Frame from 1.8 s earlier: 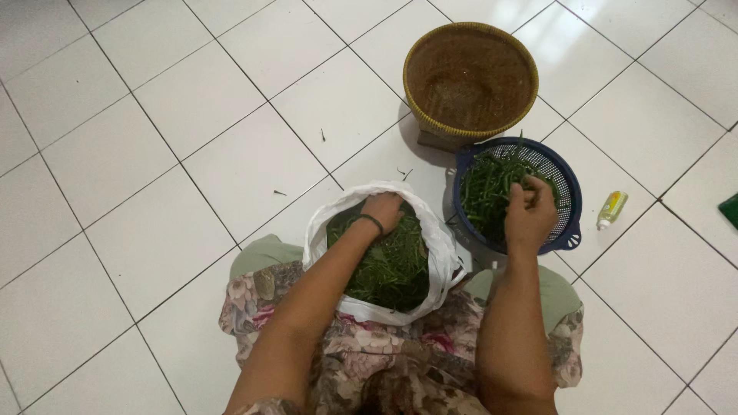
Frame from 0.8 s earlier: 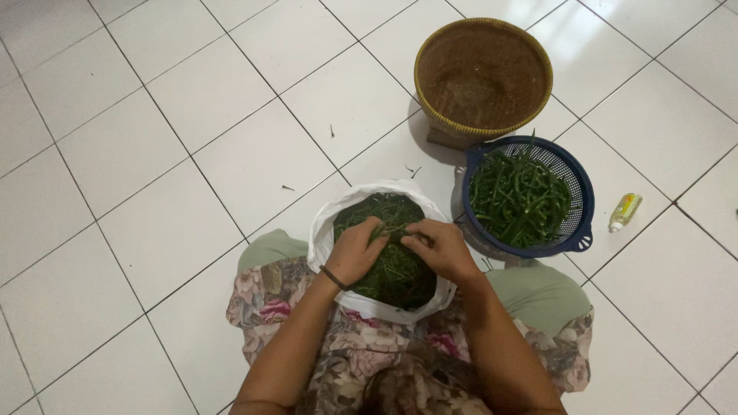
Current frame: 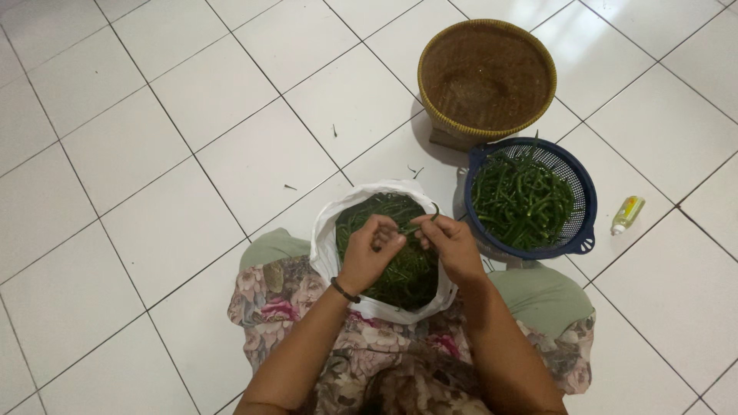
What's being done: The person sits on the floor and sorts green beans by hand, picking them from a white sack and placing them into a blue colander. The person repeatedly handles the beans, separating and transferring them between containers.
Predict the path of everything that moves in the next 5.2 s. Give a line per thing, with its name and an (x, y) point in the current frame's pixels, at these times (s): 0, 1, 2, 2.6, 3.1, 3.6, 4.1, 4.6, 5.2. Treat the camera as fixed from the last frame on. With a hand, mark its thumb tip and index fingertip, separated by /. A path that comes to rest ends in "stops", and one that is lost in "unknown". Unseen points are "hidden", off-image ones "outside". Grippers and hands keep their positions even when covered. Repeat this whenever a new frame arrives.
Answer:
bunch of green beans: (424, 220) (452, 218) (440, 216) (428, 229) (422, 245) (438, 220) (422, 230) (436, 216) (454, 224)
left hand: (400, 239)/(394, 232) (397, 240)/(397, 236) (388, 244)/(384, 238) (392, 228)/(392, 226) (387, 222)/(388, 220) (391, 249)/(382, 248) (394, 226)/(394, 213) (402, 238)/(402, 233) (369, 234)/(370, 222)
right hand: (424, 225)/(413, 225) (449, 212)/(442, 206) (436, 212)/(428, 215) (410, 237)/(407, 228) (408, 234)/(406, 254) (425, 221)/(427, 230) (403, 235)/(403, 238) (417, 225)/(419, 225) (457, 213)/(454, 212)

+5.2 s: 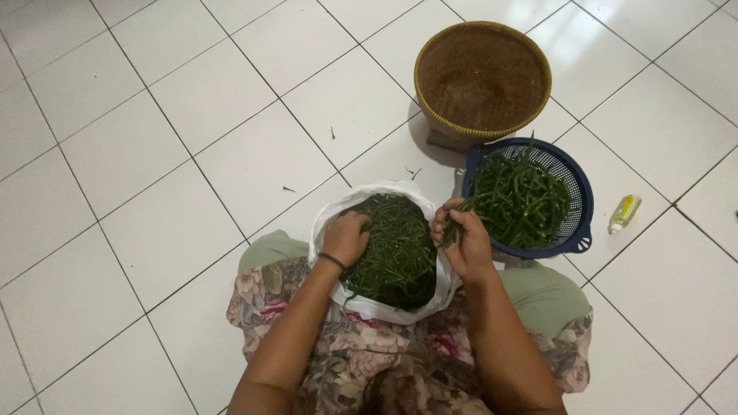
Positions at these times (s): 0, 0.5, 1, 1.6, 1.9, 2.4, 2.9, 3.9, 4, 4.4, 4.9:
bunch of green beans: (452, 222) (445, 217) (426, 225) (428, 225) (423, 241) (447, 224) (418, 230) (453, 215) (452, 218) (450, 222) (425, 233)
left hand: (367, 234)/(368, 222) (378, 227)/(377, 221) (398, 243)/(402, 245) (401, 227)/(399, 220) (398, 242)/(400, 239) (366, 240)/(364, 235) (374, 228)/(378, 223) (384, 230)/(385, 222) (390, 231)/(390, 224) (395, 227)/(397, 224) (403, 224)/(399, 216)
right hand: (455, 212)/(451, 210) (430, 214)/(422, 220) (406, 233)/(404, 228) (409, 233)/(404, 232) (406, 248)/(404, 247) (448, 206)/(437, 206) (408, 231)/(408, 225) (439, 209)/(439, 211) (436, 212)/(440, 217) (434, 212)/(437, 225) (409, 230)/(412, 218)

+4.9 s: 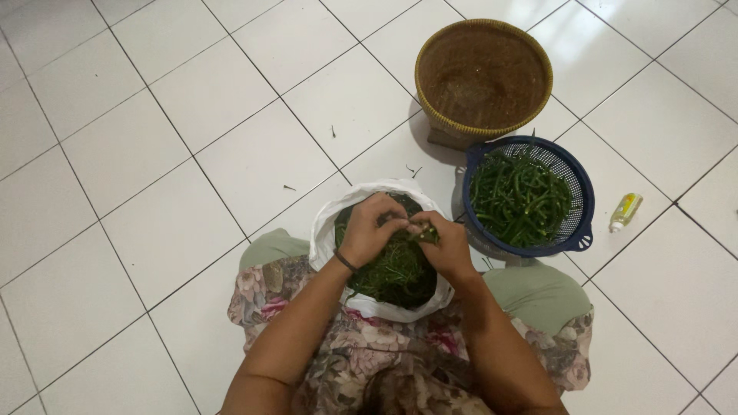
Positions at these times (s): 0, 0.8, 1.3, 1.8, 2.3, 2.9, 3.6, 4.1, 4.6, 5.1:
bunch of green beans: (427, 233) (468, 216) (466, 215) (428, 228) (459, 219) (458, 217) (469, 215) (457, 220) (466, 223) (468, 226)
left hand: (405, 223)/(401, 216) (386, 225)/(388, 216) (393, 221)/(397, 209) (401, 223)/(397, 218) (410, 227)/(412, 217) (408, 231)/(410, 225) (392, 213)/(390, 204) (413, 219)/(414, 202) (420, 231)/(414, 227) (399, 217)/(404, 211)
right hand: (411, 230)/(413, 218) (459, 205)/(453, 206) (448, 208)/(449, 215) (417, 235)/(420, 217) (438, 213)/(439, 219) (451, 203)/(444, 216) (450, 209)/(455, 214) (434, 215)/(430, 220) (446, 215)/(448, 218) (478, 199)/(471, 214)

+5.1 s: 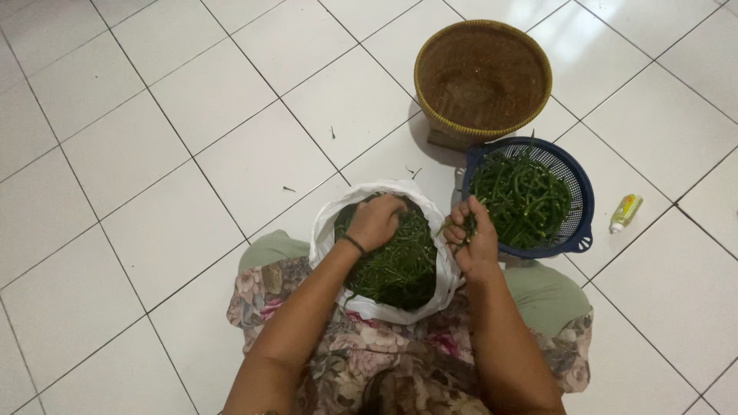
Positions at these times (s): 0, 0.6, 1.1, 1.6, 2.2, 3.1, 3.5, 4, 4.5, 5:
bunch of green beans: (466, 225) (467, 216) (448, 222) (469, 219) (463, 216) (453, 222) (455, 232) (460, 218) (467, 221) (469, 219)
left hand: (396, 216)/(402, 210) (394, 229)/(395, 226) (411, 221)/(409, 218) (400, 210)/(403, 206) (400, 217)/(399, 214) (398, 230)/(396, 218) (412, 243)/(410, 235) (408, 233)/(408, 228) (408, 225)/(408, 219) (403, 210)/(406, 204)
right hand: (475, 198)/(468, 213) (456, 204)/(456, 207) (425, 220)/(424, 216) (476, 200)/(469, 211) (453, 203)/(453, 206) (424, 225)/(440, 221) (429, 223)/(446, 224) (435, 215)/(450, 218) (473, 211)/(480, 208) (452, 209)/(459, 210)

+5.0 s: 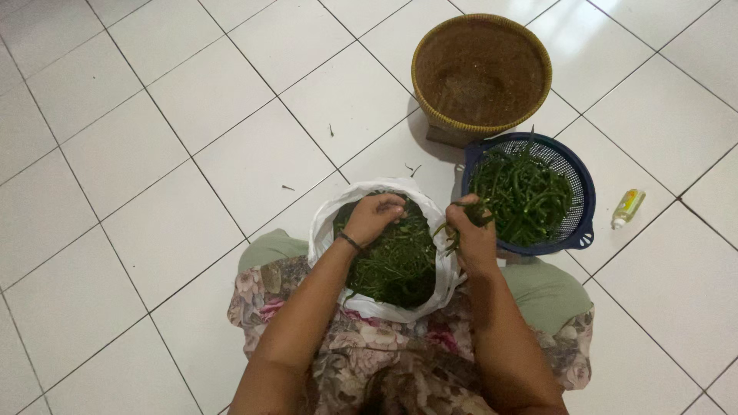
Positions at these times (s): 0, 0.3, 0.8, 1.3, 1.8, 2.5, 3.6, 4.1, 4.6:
bunch of green beans: (467, 218) (444, 219) (530, 171) (531, 183) hidden hidden hidden hidden hidden
small bunch of green beans: hidden hidden hidden hidden hidden (403, 227) (428, 222) stops
left hand: (401, 209)/(405, 204) (411, 222)/(415, 220) (403, 214)/(401, 208) (408, 215)/(408, 209) (389, 222)/(390, 214) (383, 226)/(380, 219) (364, 235)/(362, 227) (386, 241)/(389, 235) (385, 242)/(387, 244)
right hand: (450, 208)/(457, 209) (420, 225)/(421, 212) (520, 171)/(539, 159) (535, 187)/(547, 171) (407, 224)/(409, 209) (408, 231)/(396, 217) (409, 222)/(408, 219) (404, 228)/(403, 224) (428, 206)/(424, 214)

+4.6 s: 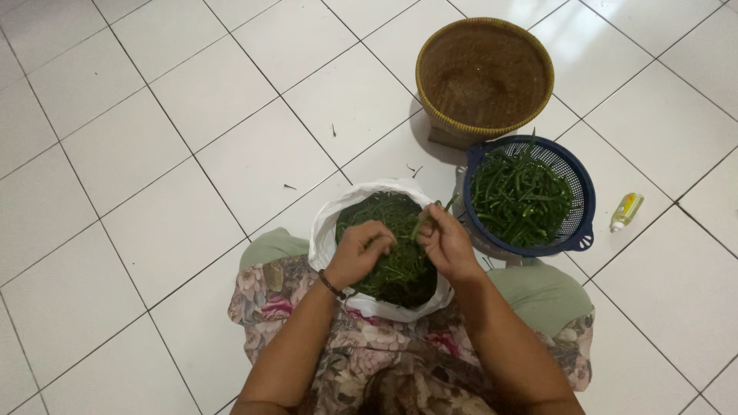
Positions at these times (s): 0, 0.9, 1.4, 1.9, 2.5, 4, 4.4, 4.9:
small bunch of green beans: (429, 221) (449, 208) (446, 213) (406, 234) stops
left hand: (388, 241)/(391, 243) (367, 233)/(360, 228) (372, 227)/(372, 218) (382, 227)/(386, 213) (374, 227)/(377, 224) (376, 221)/(383, 216) (385, 226)/(387, 225) (370, 213)/(366, 205)
right hand: (433, 206)/(428, 214) (445, 200)/(442, 212) (424, 217)/(425, 214) (404, 249)/(396, 246) (407, 242)/(399, 249) (403, 251)/(403, 247) (403, 249)/(409, 259) (403, 237)/(393, 240)

